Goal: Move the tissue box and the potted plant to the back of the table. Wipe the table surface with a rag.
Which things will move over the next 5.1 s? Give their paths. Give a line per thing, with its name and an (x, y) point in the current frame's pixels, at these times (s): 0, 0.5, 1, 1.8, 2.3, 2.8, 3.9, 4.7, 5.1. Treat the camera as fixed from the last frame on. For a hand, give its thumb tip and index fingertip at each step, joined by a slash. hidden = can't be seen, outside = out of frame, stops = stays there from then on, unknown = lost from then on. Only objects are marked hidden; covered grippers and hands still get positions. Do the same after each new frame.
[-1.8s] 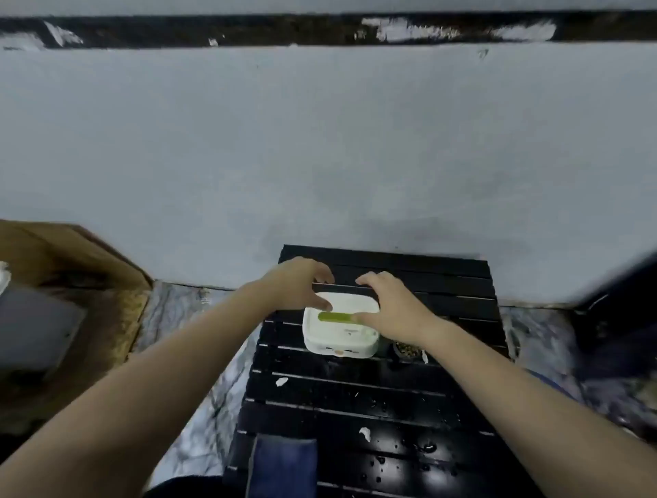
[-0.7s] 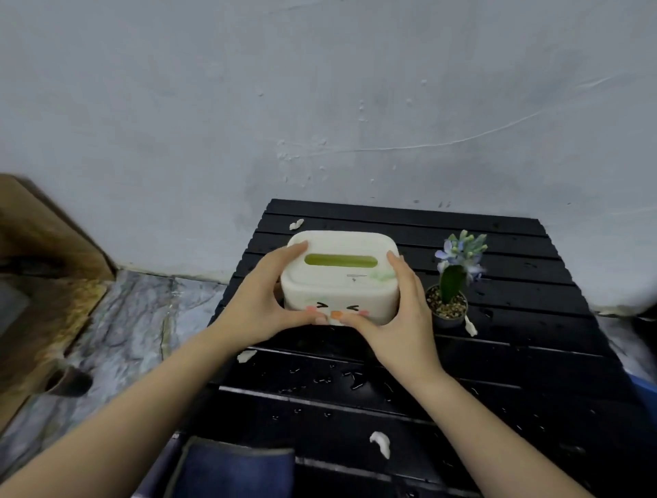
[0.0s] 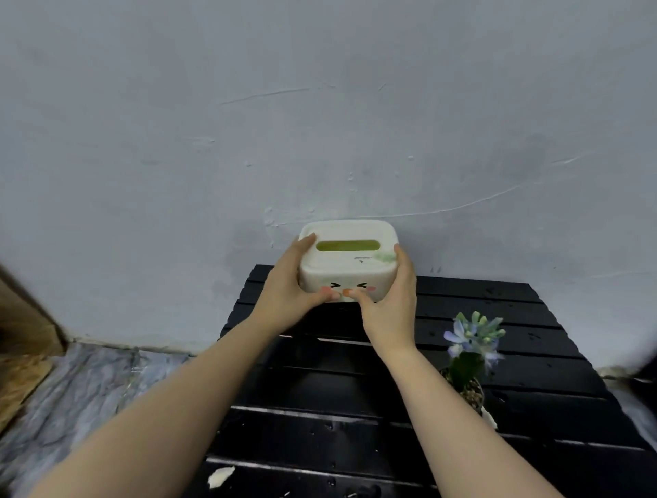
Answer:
white tissue box with cartoon face: (348, 260) (352, 270) stops
small potted plant with blue flowers: (467, 375) (467, 375) (467, 375) (467, 375) (450, 360) (426, 279) (435, 293) stops
blue rag: outside outside outside outside outside outside outside outside (338, 436)
left hand: (339, 292)/(317, 236) (342, 300)/(320, 245) (324, 281)/(314, 246) (390, 471)/(381, 414) (390, 435)/(380, 414) (398, 387)/(382, 362) outside outside/(280, 495) (416, 455)/(392, 433)
right hand: (352, 290)/(395, 244) (349, 296)/(394, 254) (342, 303)/(374, 251) (446, 451)/(450, 391) (432, 391)/(426, 360) (410, 304)/(410, 281) outside/(437, 478) outside outside

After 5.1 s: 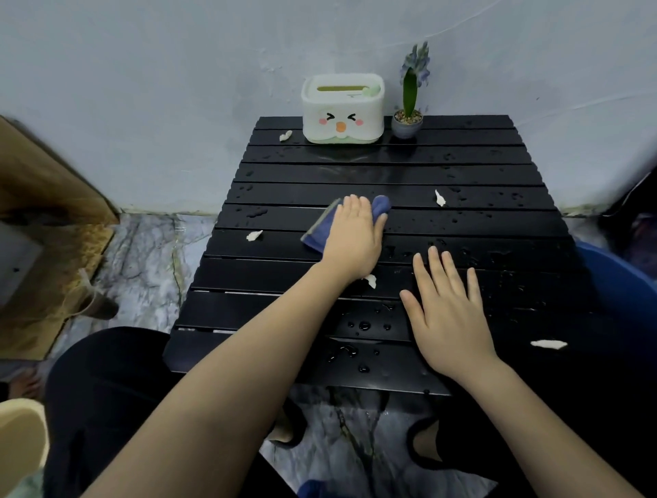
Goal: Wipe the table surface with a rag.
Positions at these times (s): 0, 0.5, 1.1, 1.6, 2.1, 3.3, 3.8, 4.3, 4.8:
blue rag: (334, 226) (235, 196) (243, 234) (405, 201) (233, 191) (230, 147) (242, 186) (403, 164) (264, 231)
white paper scrap: (254, 235) (254, 235) (351, 222) (425, 211) (445, 221) stops
left hand: (382, 214)/(369, 211) (214, 154)/(231, 172) (263, 225)/(228, 209) (400, 181)/(414, 220) (232, 173)/(236, 198) (235, 138)/(244, 156) (280, 172)/(270, 172) (415, 153)/(420, 162) (272, 228)/(283, 222)
right hand: (408, 288)/(421, 256) (408, 289)/(420, 256) (407, 291)/(420, 256) (409, 290)/(421, 257) (408, 290)/(420, 256) (409, 288)/(421, 256) (408, 289)/(420, 255) (410, 288)/(420, 255) (426, 288)/(443, 253)

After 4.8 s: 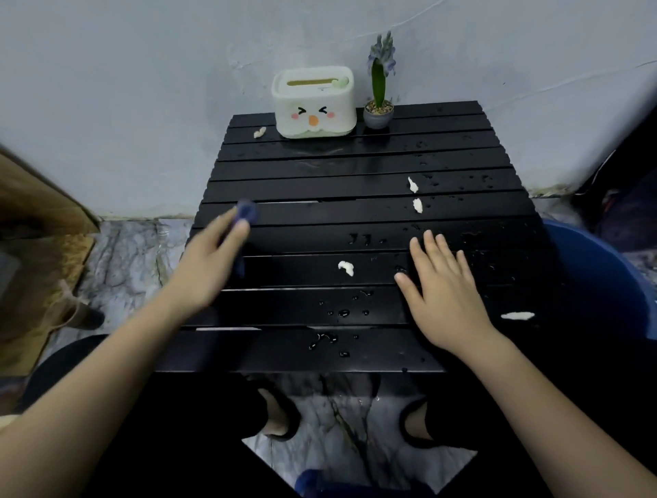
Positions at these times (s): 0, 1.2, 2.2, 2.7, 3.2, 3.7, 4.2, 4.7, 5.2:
blue rag: (242, 228) (320, 186) (370, 174) (425, 176) (454, 157) (437, 148) (514, 167) (470, 160) (440, 184)
white paper scrap: (413, 185) (413, 185) (413, 185) (430, 190) (516, 223) stops
left hand: (246, 223)/(258, 217) (314, 177)/(327, 190) (368, 157)/(376, 158) (425, 174)/(415, 161) (456, 128)/(462, 134) (436, 150)/(427, 139) (527, 144)/(532, 140) (464, 165)/(468, 149) (444, 170)/(447, 159)
right hand: (402, 272)/(417, 237) (473, 262)/(478, 238) (485, 258)/(490, 235) (487, 259)/(490, 234) (490, 255)/(492, 229) (489, 255)/(493, 228) (489, 258)/(493, 229) (488, 258)/(492, 228) (484, 264)/(491, 234)

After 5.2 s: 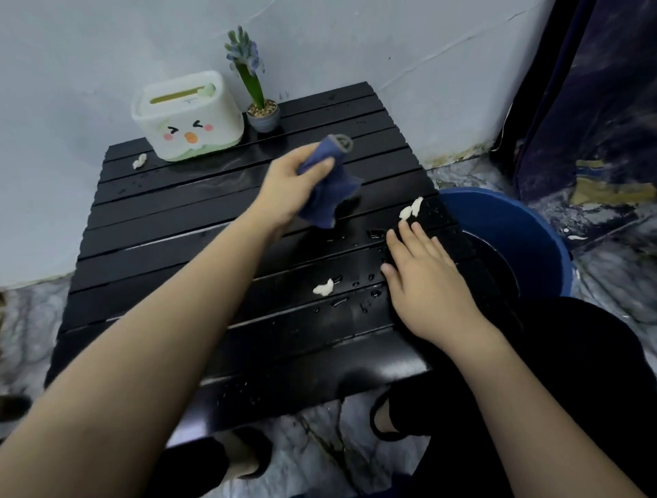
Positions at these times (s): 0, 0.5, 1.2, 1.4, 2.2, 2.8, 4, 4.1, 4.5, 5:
blue rag: (330, 183) (184, 371) (376, 274) (366, 257) (426, 240) (351, 206) (366, 183) (373, 185) (449, 174) (255, 352)
curled white paper scrap: (324, 287) (324, 287) (392, 261) (397, 264) (455, 240) hidden hidden hidden hidden hidden
left hand: (328, 168)/(331, 155) (198, 394)/(190, 335) (371, 281)/(372, 244) (357, 264)/(361, 231) (421, 249)/(414, 208) (352, 214)/(349, 179) (367, 182)/(358, 159) (377, 193)/(369, 164) (446, 176)/(448, 160) (253, 377)/(263, 326)
right hand: (387, 260)/(391, 225) (386, 266)/(392, 233) (414, 257)/(414, 226) (456, 254)/(458, 224) (470, 271)/(477, 236) (473, 274)/(482, 238) (473, 272)/(481, 236) (473, 272)/(480, 236) (470, 271)/(477, 235) (475, 283)/(487, 247)

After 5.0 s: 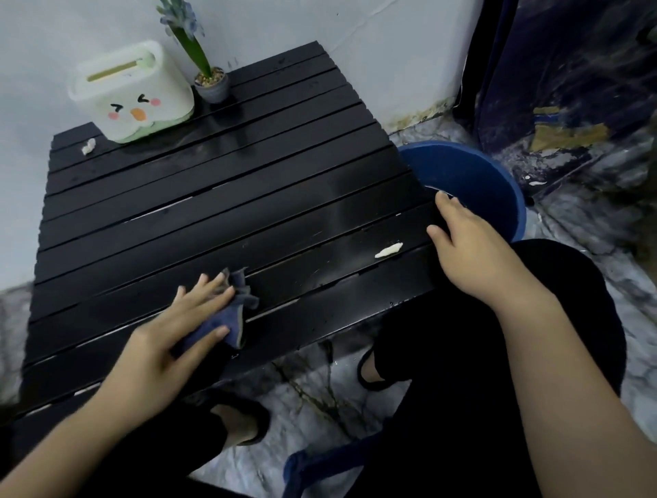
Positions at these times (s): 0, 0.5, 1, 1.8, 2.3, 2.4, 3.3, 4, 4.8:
blue rag: (226, 311) (371, 263) (438, 173) (256, 317) (427, 249) (436, 237) (302, 247) (374, 133) (381, 120)
long white paper scrap: (388, 251) (406, 244) (452, 210) hidden hidden hidden hidden hidden hidden
left hand: (225, 333)/(232, 288) (365, 280)/(366, 238) (430, 175)/(425, 147) (263, 338)/(263, 285) (430, 268)/(420, 223) (438, 254)/(426, 212) (311, 255)/(315, 216) (380, 110)/(382, 122) (392, 121)/(386, 116)
right hand: (430, 224)/(439, 189) (438, 239)/(451, 205) (443, 240)/(460, 206) (443, 236)/(453, 210) (457, 229)/(459, 208) (459, 228)/(461, 207) (428, 224)/(445, 194) (424, 219)/(440, 190) (401, 216)/(432, 184)

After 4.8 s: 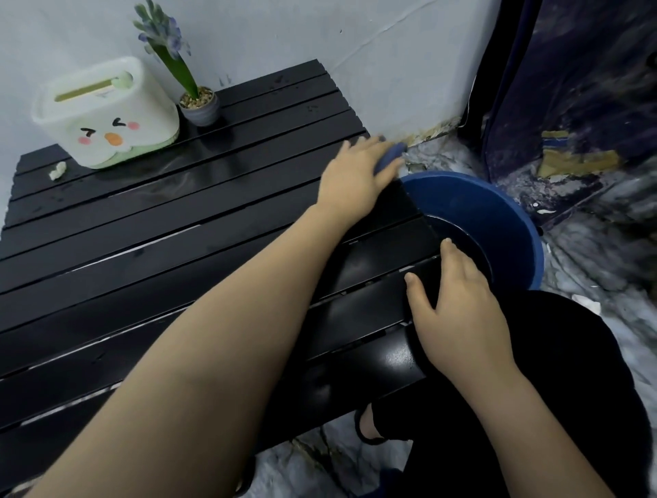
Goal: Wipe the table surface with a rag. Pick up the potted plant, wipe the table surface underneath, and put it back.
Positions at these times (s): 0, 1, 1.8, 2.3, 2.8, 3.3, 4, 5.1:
small potted plant with blue flowers: (190, 87) (190, 87) (183, 78) (223, 18) outside outside outside (232, 40)
blue rag: (387, 156) (263, 165) (154, 185) (190, 123) (253, 113) (227, 82) (370, 120) (335, 203)
left hand: (400, 159)/(393, 151) (273, 154)/(285, 182) (159, 189)/(148, 174) (201, 127)/(177, 115) (280, 93)/(269, 91) (249, 85)/(213, 71) (368, 124)/(377, 114) (332, 208)/(346, 188)
right hand: (409, 275)/(446, 237) (388, 272)/(414, 226) (183, 120)/(175, 90) (223, 71)/(208, 38) (250, 39)/(231, 1) (253, 36)/outside (254, 29)/outside (232, 89)/(218, 57)

